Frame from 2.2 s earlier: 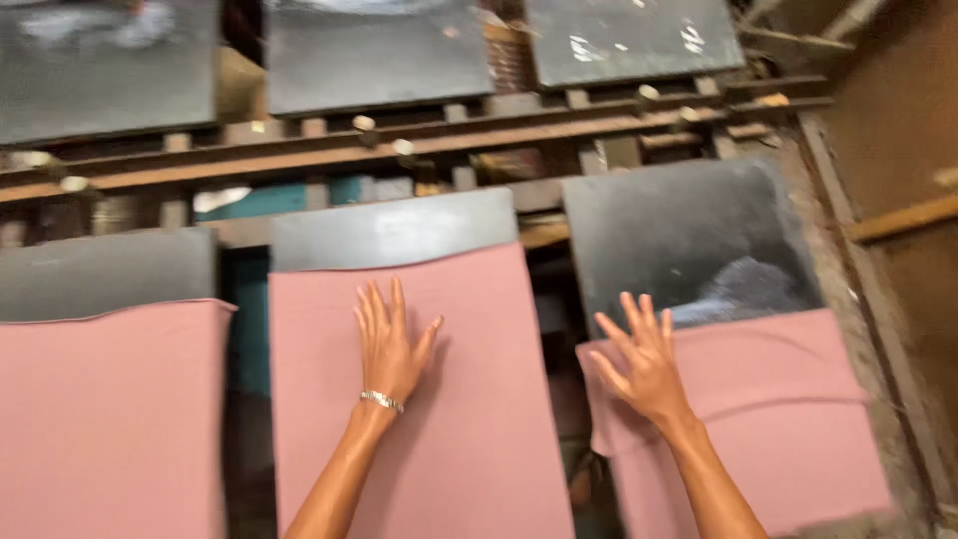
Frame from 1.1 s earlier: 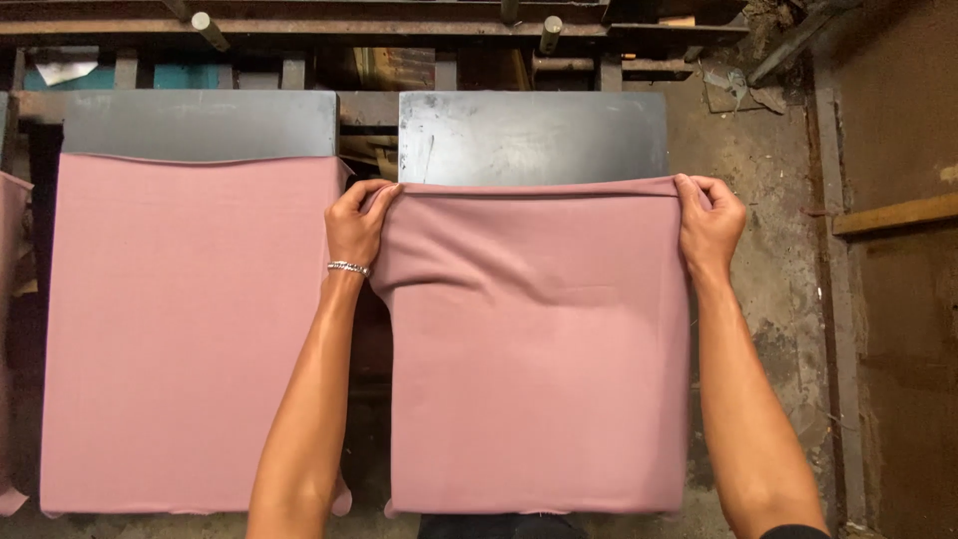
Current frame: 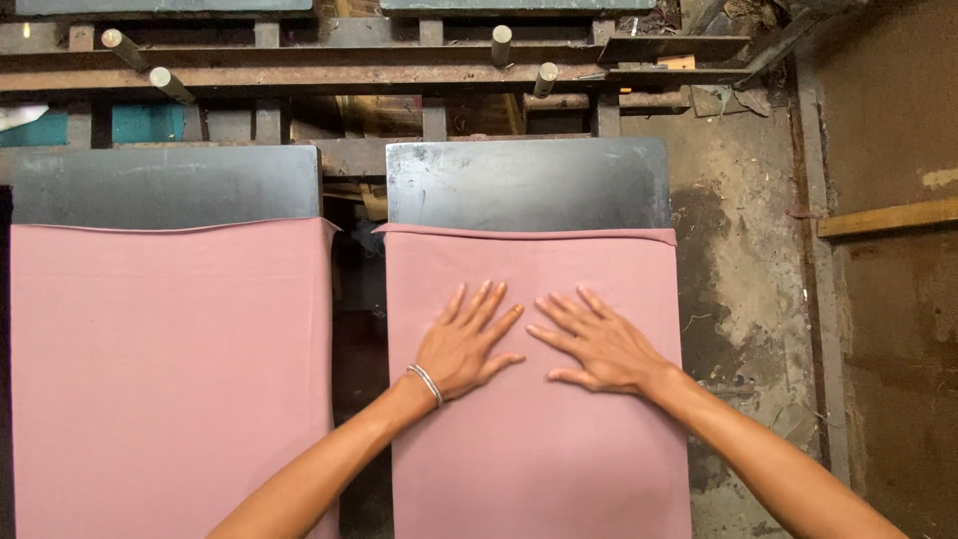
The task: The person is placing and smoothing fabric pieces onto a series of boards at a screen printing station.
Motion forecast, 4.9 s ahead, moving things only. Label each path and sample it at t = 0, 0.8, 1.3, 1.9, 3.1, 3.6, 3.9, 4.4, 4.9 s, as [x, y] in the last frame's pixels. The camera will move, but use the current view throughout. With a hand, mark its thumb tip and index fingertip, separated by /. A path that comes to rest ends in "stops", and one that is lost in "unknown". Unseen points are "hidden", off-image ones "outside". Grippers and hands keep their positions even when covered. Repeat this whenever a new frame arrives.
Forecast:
pink fabric piece: [536, 392] [550, 390] [567, 418] [635, 427] hidden hidden hidden outside outside
left hand: [522, 356]/[524, 301] [495, 305]/[485, 249] [512, 283]/[478, 230] [699, 358]/[664, 322] unknown
right hand: [543, 375]/[527, 328] [599, 304]/[589, 257] [596, 330]/[581, 277] [799, 402]/[793, 372] outside outside outside outside outside

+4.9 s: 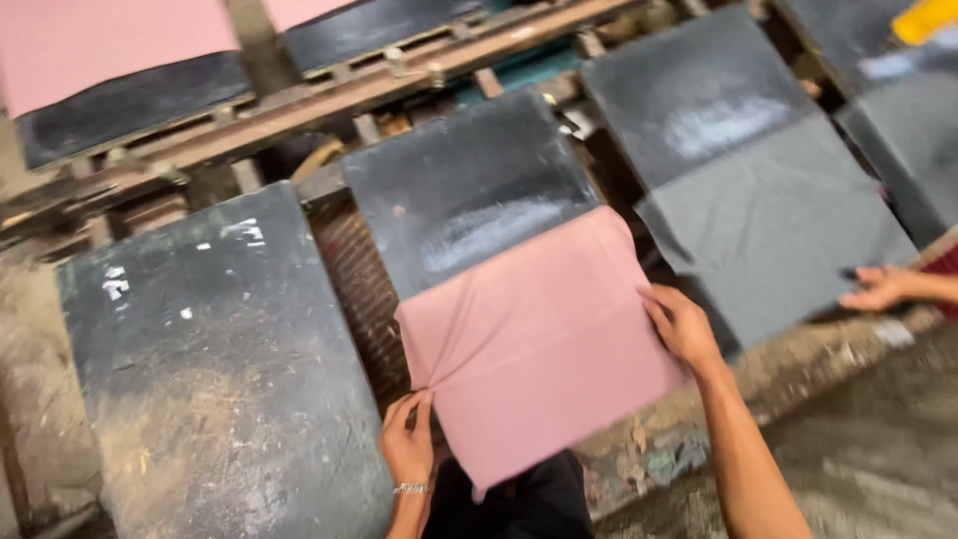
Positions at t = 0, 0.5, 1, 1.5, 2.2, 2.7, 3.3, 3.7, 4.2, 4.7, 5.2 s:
pink fabric piece: [536, 344] [549, 346] [519, 299] [523, 308] [522, 291] [521, 292] [522, 295] [522, 301] [524, 300] [513, 302] [506, 257]
gray fabric piece: [778, 232] [778, 232] [778, 232] [778, 232] [778, 232] [778, 232] [778, 232] [778, 232] [778, 232] [778, 232] [758, 237]
left hand: [427, 400]/[426, 392] [382, 337]/[379, 334] [341, 213]/[338, 215] [356, 215]/[352, 217] [453, 224]/[438, 191] [472, 250]/[449, 211] [447, 242]/[419, 214] [426, 276]/[391, 262] [469, 372]/[424, 368] [487, 363]/[439, 359] [683, 311]/[674, 248]
right hand: [649, 304]/[639, 292] [651, 303]/[646, 298] [605, 112]/[604, 132] [579, 125]/[585, 148] [507, 222]/[483, 192] [531, 235]/[507, 197] [535, 221]/[531, 179] [496, 272]/[489, 232] [405, 351]/[398, 299] [714, 210]/[732, 194] [821, 203]/[822, 206]

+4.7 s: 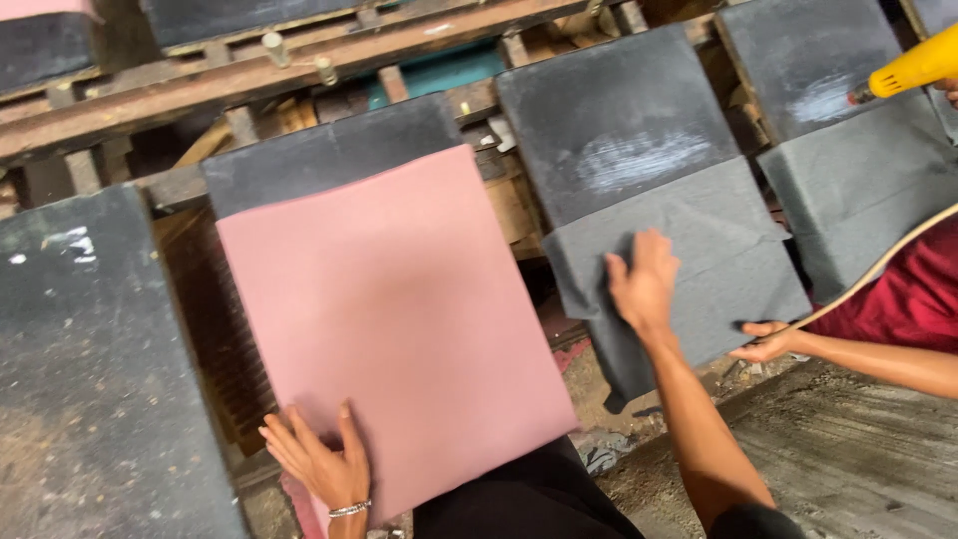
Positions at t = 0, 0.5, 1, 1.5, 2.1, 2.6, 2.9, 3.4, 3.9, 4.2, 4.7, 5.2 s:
pink fabric piece: [397, 337] [355, 321] stops
gray fabric piece: [681, 277] [657, 282] [685, 280] [654, 262] [624, 238] [622, 246] [628, 238] [661, 213] [661, 218] [656, 215] [645, 219] [653, 227]
left hand: [346, 414]/[289, 410] [575, 354]/[573, 288] [578, 281]/[577, 271] [538, 200]/[523, 178] [487, 174]/[486, 171] [471, 190]/[473, 196] [474, 182]/[478, 189] [554, 160]/[536, 141] [589, 129]/[560, 98] [639, 217]/[621, 179] [632, 213]/[614, 179] [627, 252]/[592, 223]
right hand: [611, 256]/[632, 240] [727, 248]/[729, 249] [772, 181]/[785, 168] [742, 136]/[736, 121] [697, 93]/[701, 94] [692, 79]/[696, 86] [691, 74]/[694, 94] [668, 126]/[672, 93] [650, 114]/[637, 77] [662, 223]/[641, 178] [644, 247]/[637, 201] [728, 372]/[701, 325]

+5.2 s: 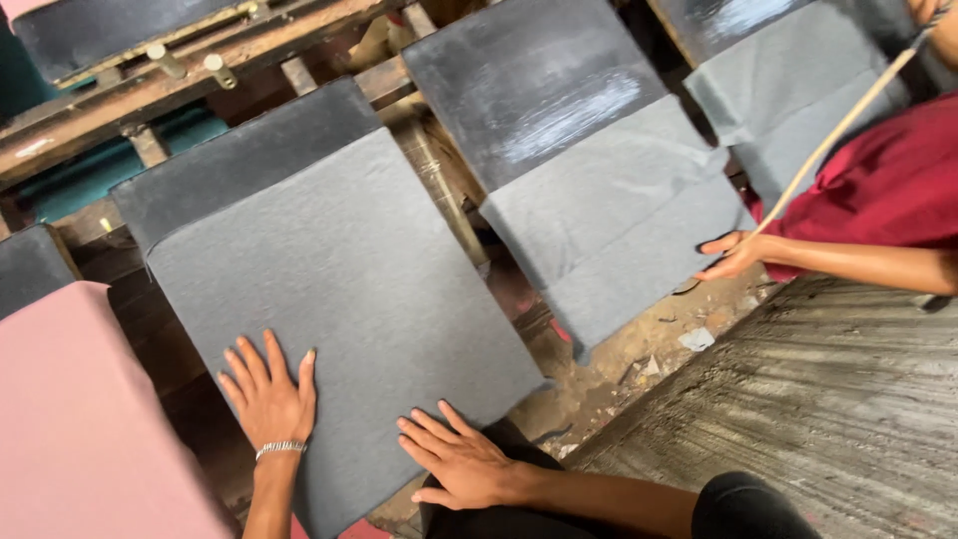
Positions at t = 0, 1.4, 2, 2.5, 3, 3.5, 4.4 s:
gray fabric piece: [344, 322] [349, 301] stops
gray fabric piece: [617, 222] [623, 168] [581, 191] [585, 189] [602, 162] [600, 160] [604, 154]
left hand: [311, 361]/[263, 335] [470, 160]/[469, 162] [421, 116]/[414, 117] [423, 115]/[415, 119] [577, 146]/[536, 121] [514, 94]/[471, 75] [518, 141]/[492, 130]
right hand: [415, 498]/[399, 436] [665, 15]/[677, 22] [614, 21]/[622, 21] [609, 21]/[617, 19] [565, 115]/[602, 84] [546, 68]/[581, 39] [515, 117]/[544, 83]

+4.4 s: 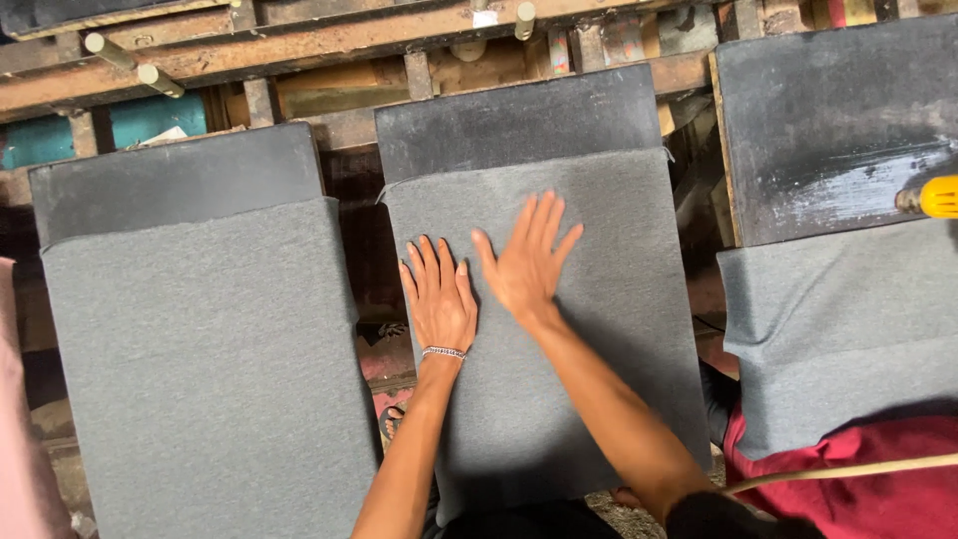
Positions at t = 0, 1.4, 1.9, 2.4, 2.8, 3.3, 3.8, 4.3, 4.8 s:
gray fabric piece: [207, 382] [220, 391] [226, 393] [263, 385] [265, 387] [278, 369] [260, 385] [255, 372] [222, 381]
left hand: [463, 266]/[442, 240] [198, 373]/[151, 344] [134, 274]/[98, 236] [150, 254]/[115, 211] [81, 270]/[97, 267] [82, 251]/[77, 258] [136, 297]/[96, 268] [206, 370]/[171, 333] [307, 454]/[248, 426]
right hand: [476, 234]/[534, 201] [226, 387]/[255, 336] [194, 292]/[237, 243] [255, 227]/[292, 181] [317, 230]/[345, 230] [365, 198]/[364, 207] [244, 311]/[278, 259] [194, 412]/[229, 356] [417, 491]/[446, 439]

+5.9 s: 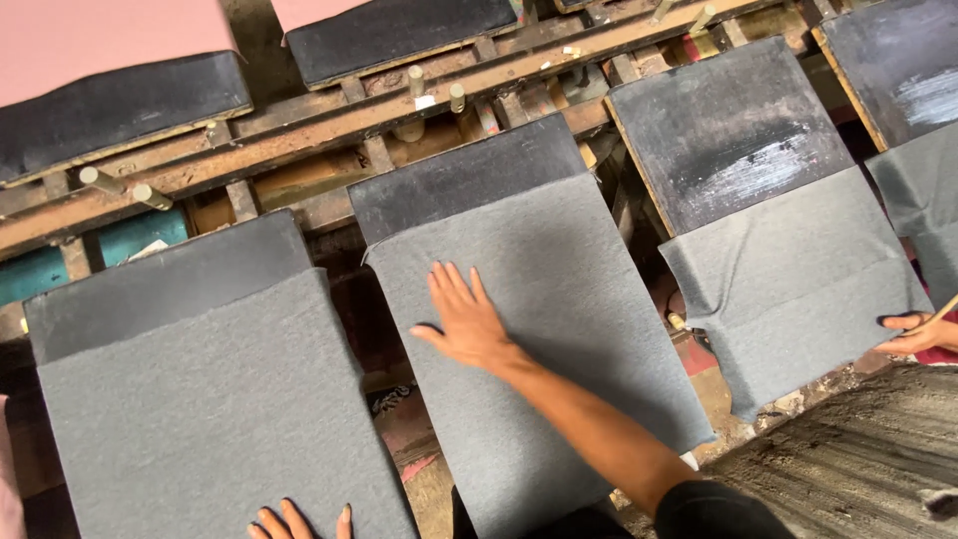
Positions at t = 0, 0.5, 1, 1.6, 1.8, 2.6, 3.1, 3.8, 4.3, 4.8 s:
gray fabric piece: [539, 344] [534, 339] [530, 307] stops
gray fabric piece: [801, 284] [801, 284] [766, 286] [746, 316] [750, 296] [699, 281] [719, 270] [721, 274] [719, 255] [725, 262]
right hand: [410, 330]/[430, 273] [378, 366]/[400, 302] [782, 267]/[775, 268] [885, 197]/[895, 210] [898, 123]/[912, 121] [813, 80]/[815, 77] [715, 141]/[759, 118] [733, 133]/[779, 115] [771, 149]/[815, 140] [733, 197]/[773, 167]

